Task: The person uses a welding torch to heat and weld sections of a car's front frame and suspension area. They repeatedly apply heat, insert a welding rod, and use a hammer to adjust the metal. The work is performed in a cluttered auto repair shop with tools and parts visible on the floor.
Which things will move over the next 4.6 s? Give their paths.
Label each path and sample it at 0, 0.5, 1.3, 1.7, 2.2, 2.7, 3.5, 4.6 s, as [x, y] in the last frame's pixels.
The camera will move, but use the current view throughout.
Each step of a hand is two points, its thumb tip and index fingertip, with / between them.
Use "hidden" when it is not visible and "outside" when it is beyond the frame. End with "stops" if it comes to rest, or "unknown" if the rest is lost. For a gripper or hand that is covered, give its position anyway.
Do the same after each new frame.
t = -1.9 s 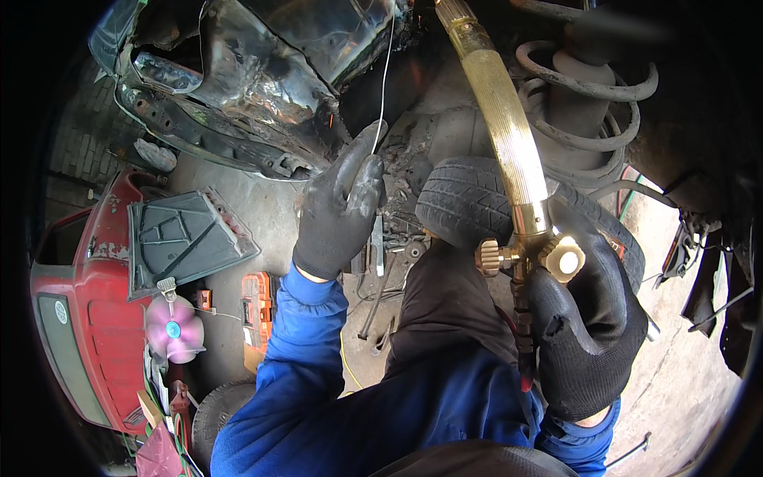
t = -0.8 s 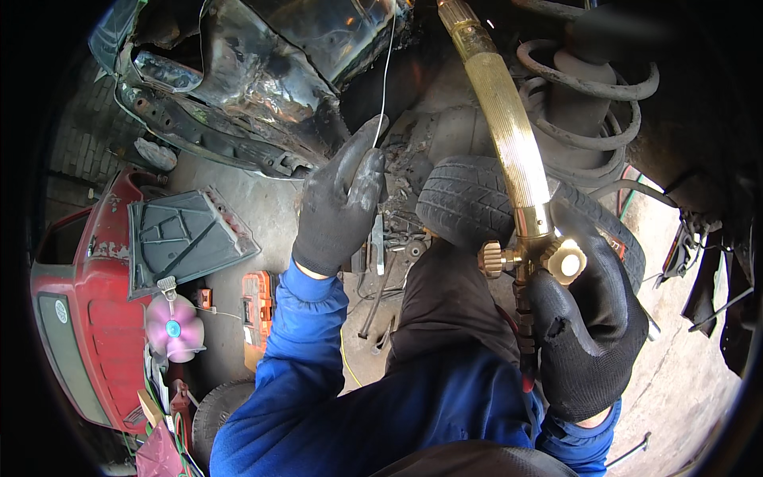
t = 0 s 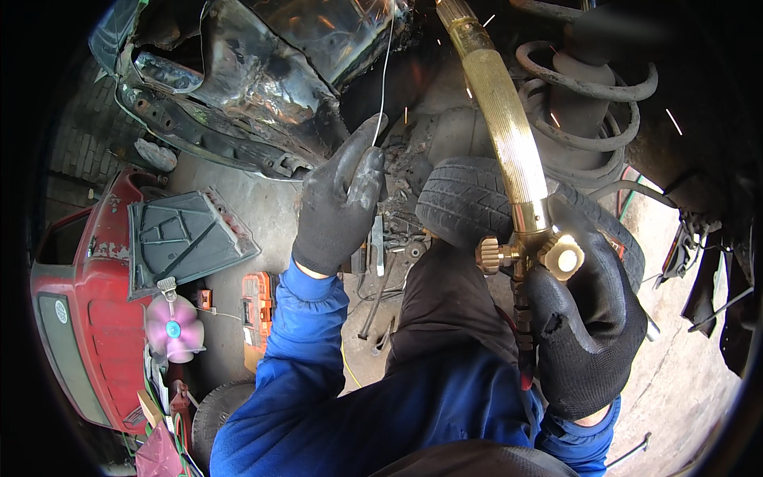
left hand: [375, 157]/[377, 119] [377, 158]/[375, 121] [377, 155]/[376, 119] [378, 156]/[377, 120] [377, 157]/[377, 119] [378, 151]/[378, 115] [379, 156]/[379, 118] [381, 138]/[382, 101]

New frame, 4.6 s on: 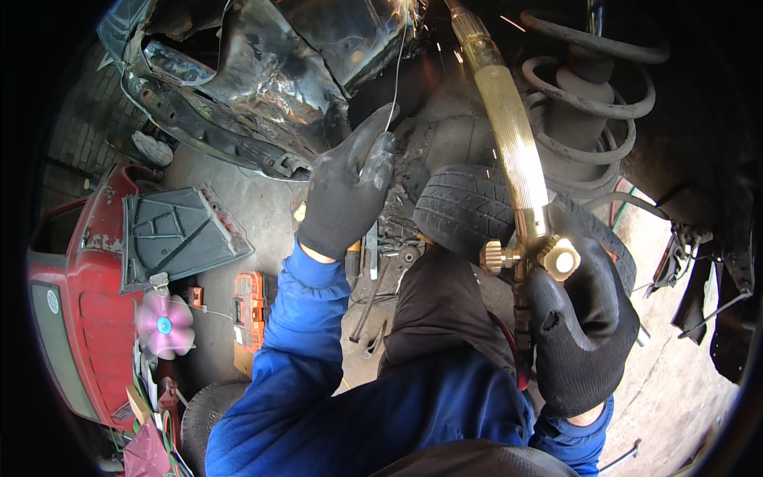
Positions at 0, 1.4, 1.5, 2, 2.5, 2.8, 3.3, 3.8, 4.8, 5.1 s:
left hand: [388, 143]/[391, 107] [389, 143]/[391, 109] [389, 143]/[391, 108] [388, 140]/[390, 103] [392, 133]/[393, 96] [392, 132]/[393, 94] [392, 135]/[393, 99] [393, 138]/[394, 105] [395, 128]/[395, 95] [395, 127]/[394, 94]

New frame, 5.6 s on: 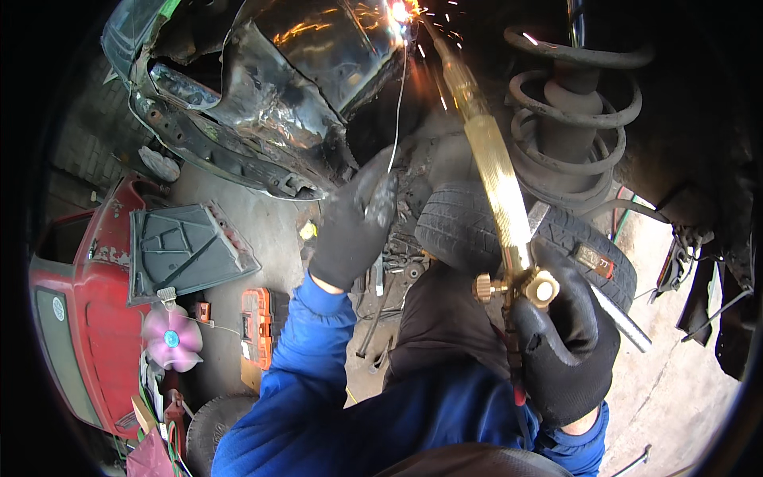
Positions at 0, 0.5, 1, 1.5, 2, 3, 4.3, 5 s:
brass welding torch: [501, 191] [494, 246] [510, 254] [518, 266] [491, 275] [428, 330] [417, 326] [417, 326]
thin wire welding rod: [398, 107] [417, 188] [439, 200] [484, 280] [420, 233] [383, 307] hidden hidden
left hand: [389, 185]/[390, 150] [414, 253]/[412, 225] [447, 277]/[435, 235] [483, 326]/[482, 274] [421, 305]/[413, 271] [391, 333]/[383, 326] [421, 347]/[422, 346] [392, 268]/[378, 262]
right hand: [524, 313]/[538, 258] [505, 376]/[531, 325] [512, 393]/[544, 345] [517, 389]/[547, 342] [488, 376]/[512, 354] [442, 361]/[440, 342] [498, 347]/[505, 311] [512, 368]/[525, 340]

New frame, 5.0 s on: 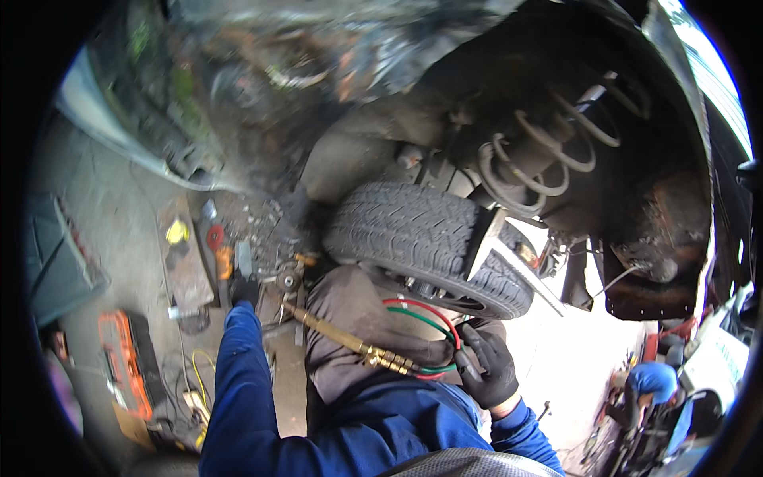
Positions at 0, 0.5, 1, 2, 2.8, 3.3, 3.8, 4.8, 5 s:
long flat metal file: hidden hidden [246, 273] [415, 319] [451, 81] [432, 60] [421, 59] [432, 69] [432, 41]
left hand: [254, 276]/[237, 270] [247, 271]/[234, 267] [243, 290]/[241, 285] [355, 305]/[389, 277] outside outside outside outside outside
right hand: [457, 356]/[466, 328] [450, 373]/[462, 344] [449, 378]/[461, 344] [446, 349]/[430, 306] [451, 124]/[454, 115] [420, 95]/[408, 96] [397, 84]/[378, 76] [422, 100]/[415, 85] [409, 65]/[407, 55]

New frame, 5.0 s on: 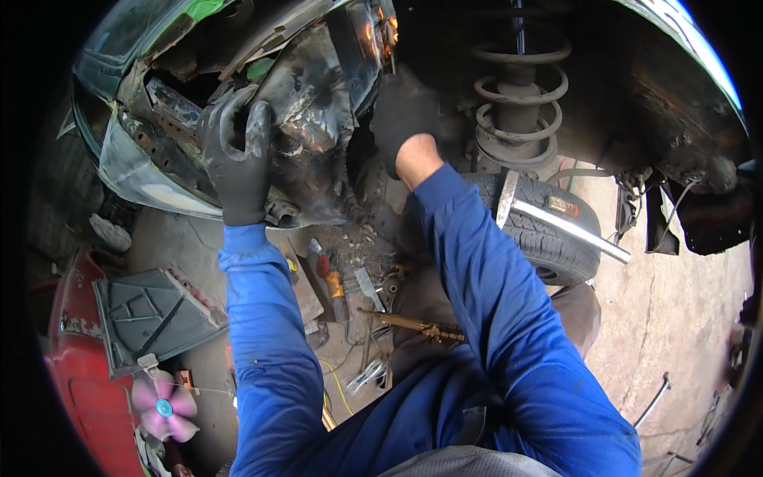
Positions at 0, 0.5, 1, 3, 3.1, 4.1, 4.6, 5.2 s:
long flat metal file: [393, 62] [397, 83] [405, 67] hidden hidden [375, 65] [405, 149] [445, 217]
left hand: [263, 109]/[252, 93] [268, 105]/[257, 86] [275, 101]/[261, 82] [276, 99]/[266, 88] [267, 93]/[260, 85] [266, 97]/[261, 88] [265, 112]/[248, 86] [372, 318]/[379, 316]
right hand: [385, 91]/[386, 81] [392, 110]/[395, 98] [419, 96]/[424, 64] [412, 86]/[409, 75] [397, 59]/[400, 50] [368, 98]/[381, 93] [406, 200]/[410, 166] [476, 273]/[469, 247]

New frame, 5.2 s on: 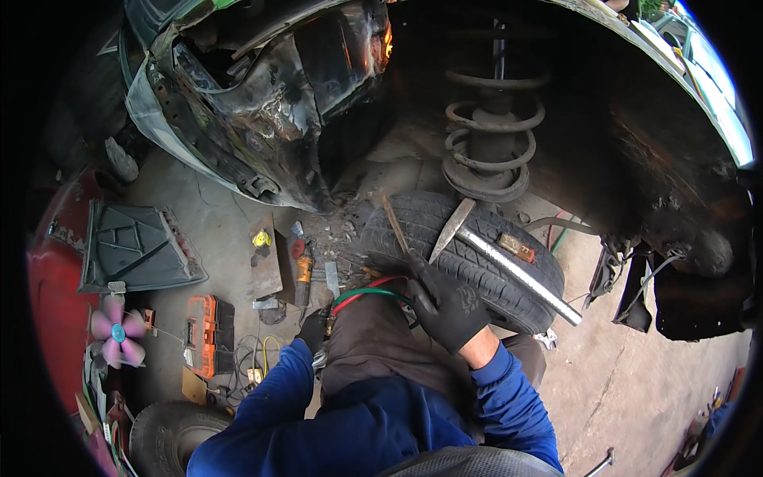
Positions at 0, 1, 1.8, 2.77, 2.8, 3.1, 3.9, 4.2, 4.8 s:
brass welding torch: hidden [316, 317] [220, 352] [179, 34] [186, 23] outside [244, 67] [251, 67] [246, 58]
long flat metal file: [397, 229] [382, 261] [436, 381] hidden outside outside hidden hidden hidden
left hand: [327, 310]/[336, 312] [320, 314]/[312, 321] [260, 341]/[248, 343] [273, 133]/[253, 91] [278, 123]/[253, 81] [323, 77]/[261, 48] [357, 72]/[271, 46] stops
right hand: [412, 290]/[414, 263] [413, 312]/[405, 287] outside/[503, 434] unknown

